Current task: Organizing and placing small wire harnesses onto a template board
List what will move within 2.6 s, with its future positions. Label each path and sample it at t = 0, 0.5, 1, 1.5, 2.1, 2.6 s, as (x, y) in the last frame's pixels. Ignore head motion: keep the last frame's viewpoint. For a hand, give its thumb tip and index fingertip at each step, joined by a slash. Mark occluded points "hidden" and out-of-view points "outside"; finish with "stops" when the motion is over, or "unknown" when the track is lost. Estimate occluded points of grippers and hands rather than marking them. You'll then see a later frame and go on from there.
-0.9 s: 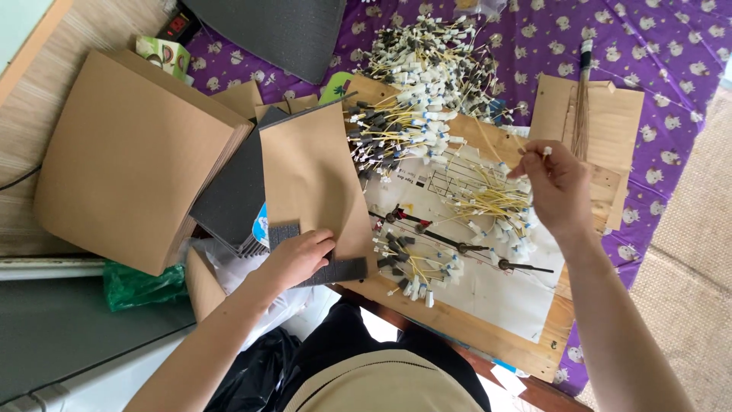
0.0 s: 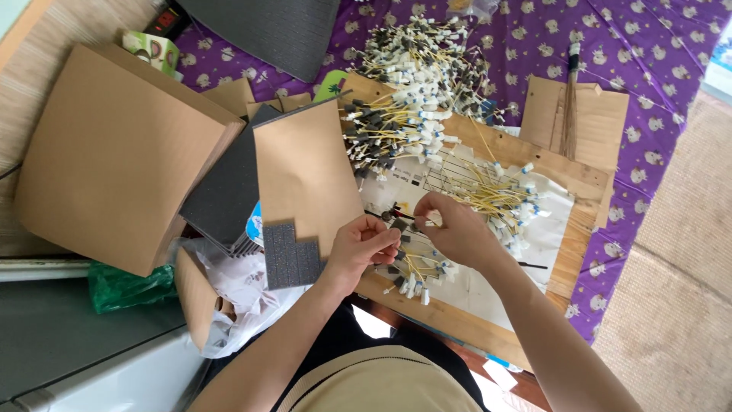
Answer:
small yellow wire harness with white connectors: (412, 217) (413, 217) (415, 214) (414, 227) (405, 239) (414, 244)
left hand: (401, 231)/(388, 235) (411, 222)/(398, 229) (391, 216)/(410, 234) (410, 243)/(402, 201) (402, 257)/(397, 194) (397, 250)/(405, 235)
right hand: (418, 224)/(416, 217) (422, 227)/(421, 221) (420, 215)/(422, 213) (421, 229)/(422, 228) (413, 247)/(416, 250) (476, 218)/(454, 209)

